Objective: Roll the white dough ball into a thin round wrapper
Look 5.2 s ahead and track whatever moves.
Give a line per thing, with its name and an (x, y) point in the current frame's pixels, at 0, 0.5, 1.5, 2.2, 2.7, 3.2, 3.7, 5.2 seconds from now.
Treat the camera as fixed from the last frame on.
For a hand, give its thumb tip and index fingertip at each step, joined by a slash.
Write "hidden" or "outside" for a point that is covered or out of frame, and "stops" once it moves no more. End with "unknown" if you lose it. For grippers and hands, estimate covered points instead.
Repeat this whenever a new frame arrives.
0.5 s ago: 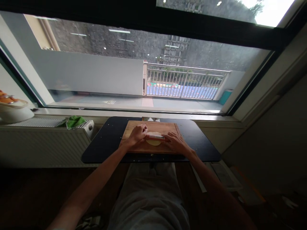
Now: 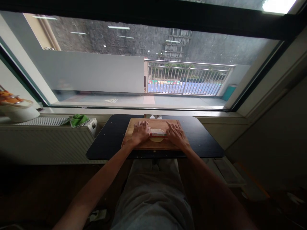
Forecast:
left hand: (148, 128)/(148, 125) (146, 126)/(146, 124) (147, 120)/(147, 120) (149, 127)/(147, 131) (150, 130)/(146, 133) (148, 127)/(145, 131) (146, 124)/(145, 125) (147, 137)/(146, 135)
right hand: (166, 133)/(165, 124) (167, 127)/(166, 120) (165, 120)/(165, 119) (165, 130)/(163, 125) (166, 133)/(167, 132) (167, 129)/(167, 129) (165, 124)/(165, 125) (164, 137)/(164, 132)

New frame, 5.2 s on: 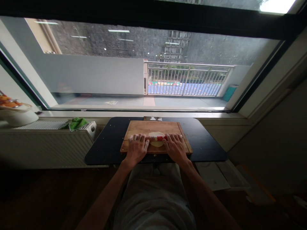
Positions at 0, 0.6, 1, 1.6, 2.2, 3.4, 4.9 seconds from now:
wooden rolling pin with red label: (157, 139) (157, 137) (156, 133) (156, 131) (156, 131) (157, 133) (157, 141)
left hand: (147, 140)/(146, 138) (149, 139)/(147, 134) (150, 134)/(148, 130) (152, 133)/(150, 129) (150, 127)/(149, 127) (144, 128)/(151, 129) (141, 138)/(145, 140)
right hand: (164, 139)/(164, 135) (163, 133)/(161, 132) (164, 130)/(160, 127) (162, 126)/(161, 125) (162, 127)/(160, 122) (167, 128)/(164, 130) (168, 135)/(169, 142)

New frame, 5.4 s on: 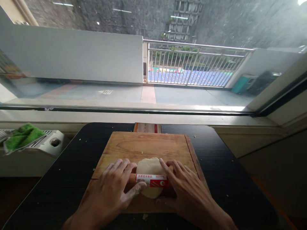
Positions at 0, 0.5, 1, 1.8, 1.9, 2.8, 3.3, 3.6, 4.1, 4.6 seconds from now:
wooden rolling pin with red label: (151, 181) (152, 176) (153, 173) (153, 139) (153, 139) (153, 148) (149, 155) (149, 156) (150, 151) (150, 149)
flattened white dough: (151, 177) (151, 177) (150, 177) (147, 148) (148, 148) (148, 156) stops
left hand: (140, 179)/(137, 170) (141, 184)/(141, 164) (143, 177)/(142, 165) (146, 143)/(144, 136) (146, 144)/(144, 137) (146, 152)/(141, 147) (140, 145)/(130, 151) (135, 144)/(134, 149) (131, 136)/(137, 138) (137, 137)/(138, 134)
right hand: (158, 199)/(158, 160) (161, 194)/(157, 156) (162, 186)/(154, 158) (157, 146)/(150, 135) (156, 146)/(149, 135) (160, 155)/(154, 146) (156, 160)/(151, 151) (158, 147)/(155, 142) (162, 135)/(161, 139) (162, 131)/(162, 136)

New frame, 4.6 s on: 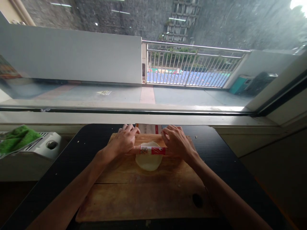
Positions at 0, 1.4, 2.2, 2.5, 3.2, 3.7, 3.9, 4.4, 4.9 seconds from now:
wooden rolling pin with red label: (151, 151) (151, 146) (152, 152) (151, 152) (151, 148) (152, 146) (152, 145) (152, 147) (152, 155)
left hand: (137, 139)/(139, 135) (137, 129)/(141, 127) (140, 139)/(145, 139) (141, 139)/(144, 141) (146, 148)/(145, 141) (141, 136)/(143, 139) (138, 133)/(141, 135) (136, 138)/(143, 139) (133, 146)/(133, 152)
right hand: (163, 132)/(163, 137) (162, 129)/(161, 131) (159, 138)/(159, 141) (158, 141)/(158, 146) (156, 150)/(155, 149) (167, 131)/(171, 141) (170, 128)/(172, 139) (171, 136)/(169, 143) (170, 149)/(172, 157)

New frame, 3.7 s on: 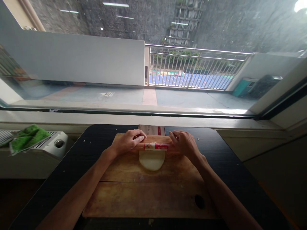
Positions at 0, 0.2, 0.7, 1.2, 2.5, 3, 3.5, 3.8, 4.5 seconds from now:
wooden rolling pin with red label: (155, 146) (155, 145) (155, 147) (155, 155) (156, 152) (156, 156) stops
left hand: (144, 137)/(146, 140) (141, 134)/(144, 135) (139, 139)/(146, 139) (136, 146)/(136, 152) (128, 136)/(131, 139) (125, 135)/(129, 136) stops
right hand: (170, 132)/(173, 142) (173, 130)/(174, 140) (173, 137)/(171, 144) (173, 150)/(174, 158) (148, 143)/(143, 133) (143, 150)/(142, 139) (142, 152)/(142, 139) (141, 153)/(141, 140) (138, 155)/(143, 137)

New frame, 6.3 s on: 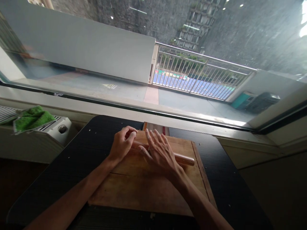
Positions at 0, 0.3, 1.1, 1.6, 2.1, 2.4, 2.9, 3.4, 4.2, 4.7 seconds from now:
wooden rolling pin with red label: (158, 153) (158, 157) (159, 157) (159, 155) (158, 158) (158, 156) (158, 155) (157, 151) (158, 145) (158, 141)
right hand: (140, 148)/(145, 130) (137, 161)/(141, 140) (133, 159)/(140, 138) (131, 159)/(136, 139) (127, 166)/(135, 140) (127, 163)/(134, 138) (127, 159)/(138, 136) (136, 144)/(136, 133) (141, 133)/(139, 122) (145, 124)/(142, 119)

